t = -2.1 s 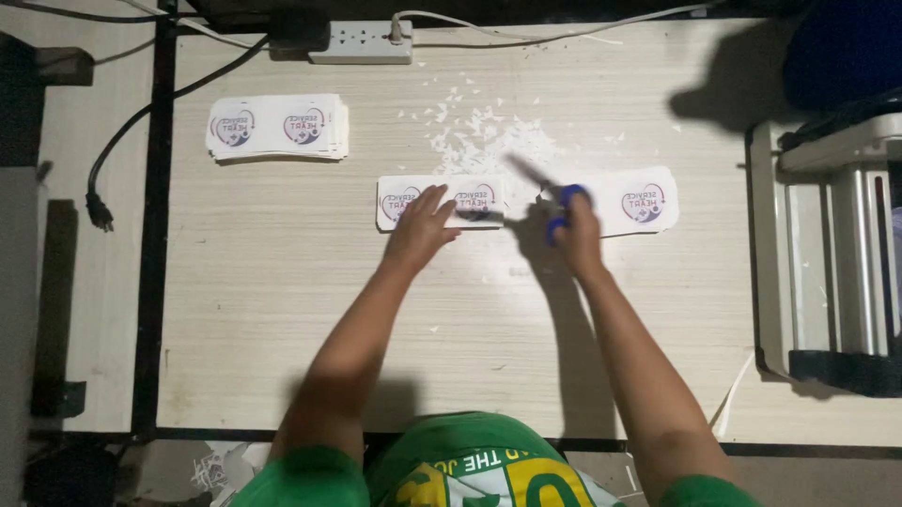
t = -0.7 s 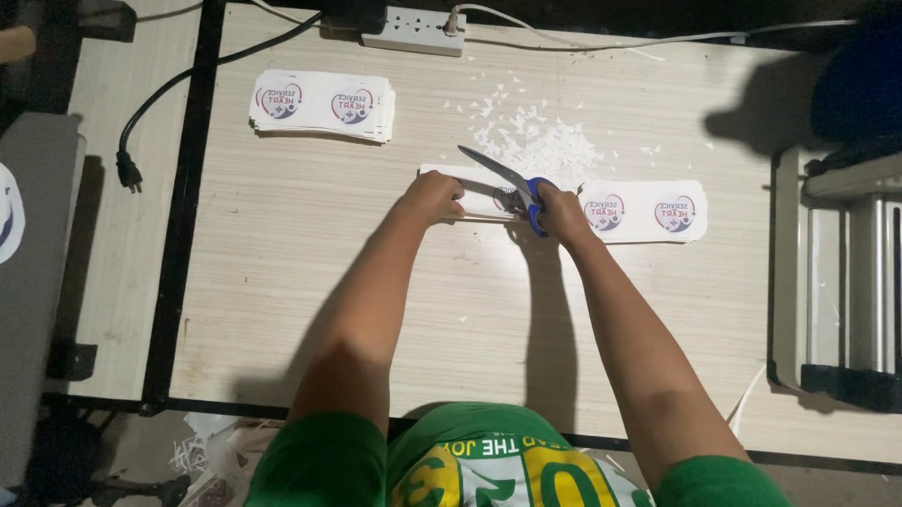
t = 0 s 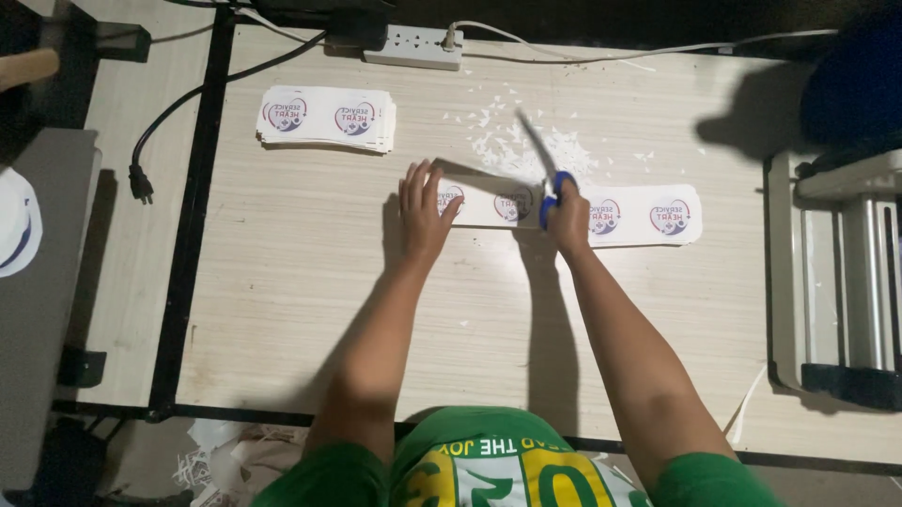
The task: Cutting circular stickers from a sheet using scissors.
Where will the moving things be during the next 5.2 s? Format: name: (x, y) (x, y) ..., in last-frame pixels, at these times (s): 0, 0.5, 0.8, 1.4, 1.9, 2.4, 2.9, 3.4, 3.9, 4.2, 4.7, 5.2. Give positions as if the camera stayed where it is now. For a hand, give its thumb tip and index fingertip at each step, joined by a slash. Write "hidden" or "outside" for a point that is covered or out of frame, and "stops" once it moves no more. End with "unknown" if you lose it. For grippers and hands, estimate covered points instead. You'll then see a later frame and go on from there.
blue-handled scissors: (548, 172) (515, 220) (560, 208) (528, 224) (543, 220) (554, 211) (555, 204) (606, 159) (553, 212) (545, 218) (550, 214) (556, 202)
white sticker sheet with two round logos: (483, 183) (477, 173) (447, 168) (442, 162) (481, 196) (481, 194) (485, 201) (505, 155) (454, 152) (454, 155) (481, 178) (491, 189)
left hand: (466, 206)/(447, 176) (485, 188)/(484, 187) (451, 185)/(459, 177) (445, 183)/(454, 178) (465, 205)/(455, 169) (465, 201)/(457, 162) (467, 201)/(461, 163) (417, 181)/(460, 181) (451, 176)/(458, 181) (451, 177)/(459, 179) (456, 182)/(457, 167) (467, 194)/(468, 177)
right hand: (551, 198)/(550, 188) (526, 221)/(521, 204) (528, 231)/(538, 225) (538, 253)/(516, 259) (553, 242)/(531, 251) (571, 229)/(543, 244) (549, 224)/(546, 237) (561, 178)/(574, 178) (559, 234)/(538, 237) (553, 242)/(535, 248) (556, 240)/(542, 246) (563, 224)/(548, 235)

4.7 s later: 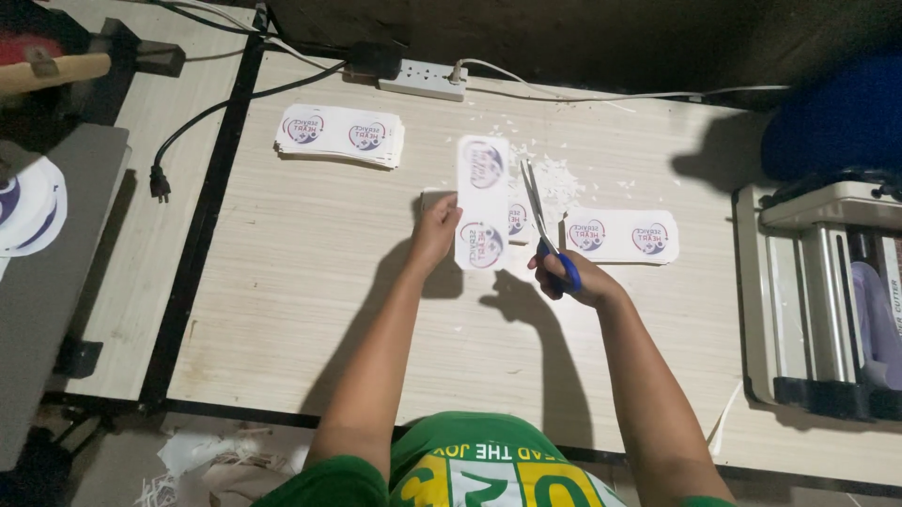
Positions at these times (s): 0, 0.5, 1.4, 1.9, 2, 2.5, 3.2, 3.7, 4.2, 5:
blue-handled scissors: (543, 237) (548, 225) (659, 218) (703, 229) (699, 233) (669, 219) (525, 224) (540, 206) (517, 238) (544, 249)
white sticker sheet with two round logos: (482, 204) (491, 214) (578, 246) (640, 237) (642, 236) (632, 238) stops
white sticker sheet with two round logos: (476, 215) (476, 215) (476, 215) (476, 215) (476, 215) (476, 215) (485, 221) (493, 217) (472, 228) (454, 205)
left hand: (459, 206)/(461, 193) (469, 216)/(471, 202) (531, 250)/(539, 229) (595, 240)/(600, 225) (592, 242)/(599, 224) (513, 234)/(511, 208) (470, 233)/(464, 226) (474, 209)/(472, 213) (480, 211)/(498, 225) (469, 209)/(464, 201)
right hand: (548, 257)/(534, 267) (555, 243)/(540, 257) (625, 234)/(631, 236) (696, 249)/(704, 246) (695, 254)/(700, 251) (653, 237)/(662, 224) (534, 243)/(539, 233) (548, 229)/(550, 220) (525, 238)/(529, 227) (561, 271)/(536, 282)

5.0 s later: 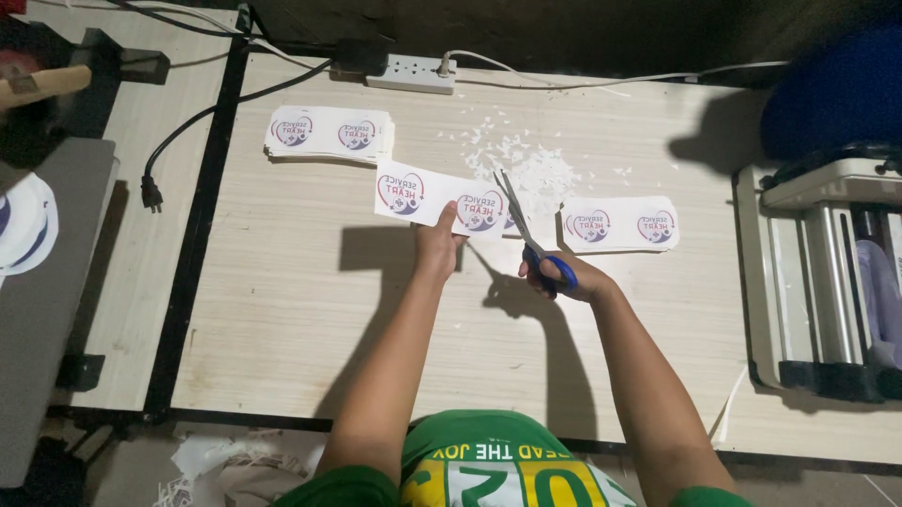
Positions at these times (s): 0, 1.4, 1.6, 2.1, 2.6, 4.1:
blue-handled scissors: (530, 242) (546, 224) (562, 201) (563, 193) (545, 235) (553, 222)
white sticker sheet with two round logos: (440, 201) (484, 211) (501, 240) (490, 192) (455, 185) (491, 231)
left hand: (453, 205)/(449, 197) (473, 218)/(469, 207) (476, 232)/(479, 220) (489, 223)/(494, 209) (450, 204)/(456, 204) (476, 232)/(472, 204)
right hand: (547, 264)/(524, 275) (541, 242)/(537, 252) (538, 222)/(543, 227) (529, 207)/(528, 206) (553, 251)/(536, 260) (573, 245)/(551, 258)

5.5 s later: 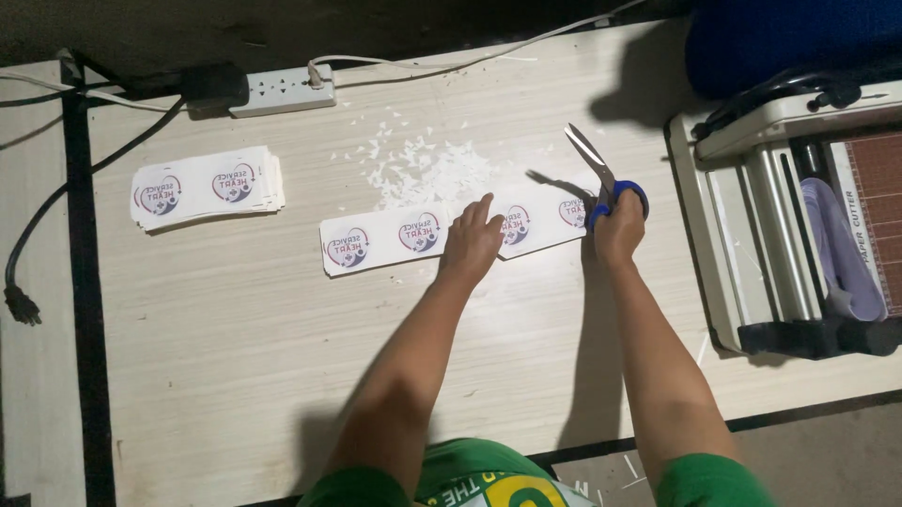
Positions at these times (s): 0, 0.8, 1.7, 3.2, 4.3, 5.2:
blue-handled scissors: (606, 180) (494, 206) (425, 240) (471, 212) (464, 199) (475, 213)
left hand: (497, 235)/(498, 218) (403, 263)/(391, 226) (364, 260)/(363, 257) (362, 257)/(363, 261) (357, 250)/(354, 249) (404, 302)/(386, 290)
right hand: (606, 204)/(613, 201) (512, 207)/(499, 202) (447, 259)/(438, 242) (450, 237)/(452, 233) (448, 226)/(454, 228) (450, 243)/(459, 240)

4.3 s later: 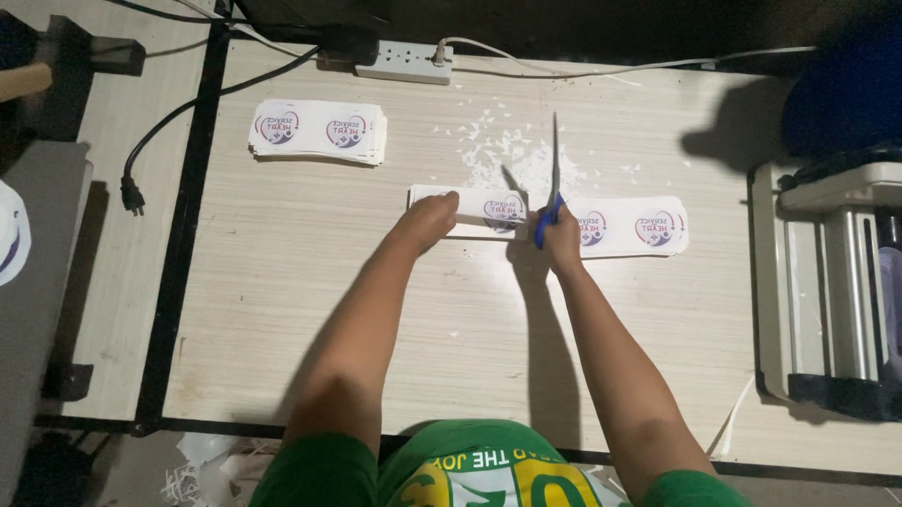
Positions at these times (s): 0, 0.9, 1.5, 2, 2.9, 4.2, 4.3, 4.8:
blue-handled scissors: (554, 193) (565, 206) (538, 246) (537, 245) (551, 241) (557, 216) (559, 227) (556, 236)
white sticker sheet with two round logos: (471, 210) (480, 220) (448, 203) (445, 200) (470, 227) (469, 196) (463, 192) (452, 192)
left hand: (448, 215)/(445, 214) (479, 273)/(466, 258) (441, 222)/(451, 221) (438, 217)/(448, 216) (453, 221)/(452, 203) (462, 214)/(474, 218) (453, 214)/(465, 218) (444, 213)/(455, 216)
right hand: (532, 215)/(536, 218) (534, 229)/(542, 229) (536, 272)/(529, 273) (540, 274)/(532, 277) (556, 262)/(540, 267) (543, 234)/(541, 241) (555, 248)/(544, 252) (550, 263)/(554, 268)

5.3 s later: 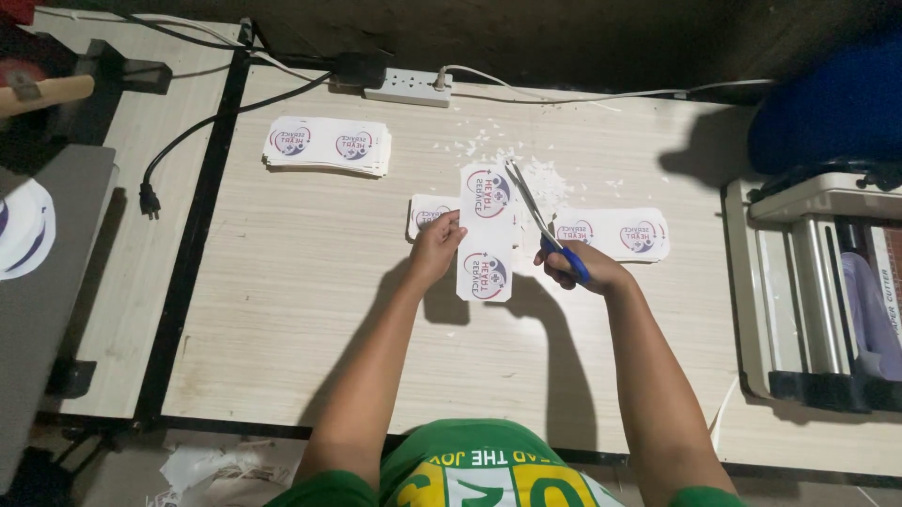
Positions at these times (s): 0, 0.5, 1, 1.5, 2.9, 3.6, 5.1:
blue-handled scissors: (545, 232) (554, 228) (659, 206) (670, 216) (554, 224) (567, 212) (545, 253)
white sticker sheet with two round logos: (486, 232) (481, 261) (585, 241) (615, 235) stops
white sticker sheet with two round logos: (464, 220) (464, 220) (464, 220) (464, 220) (473, 222) (483, 234) (464, 237)
left hand: (465, 229)/(461, 215) (469, 238)/(475, 226) (529, 241)/(542, 223) (560, 228)/(567, 222) (461, 225)/(457, 227) (476, 246)/(479, 241) (451, 231)/(445, 219)
right hand: (550, 256)/(539, 263) (540, 257)/(547, 259) (633, 226)/(637, 225) (667, 237)/(673, 232) (529, 239)/(531, 237) (539, 232)/(545, 229) (557, 275)/(543, 286)

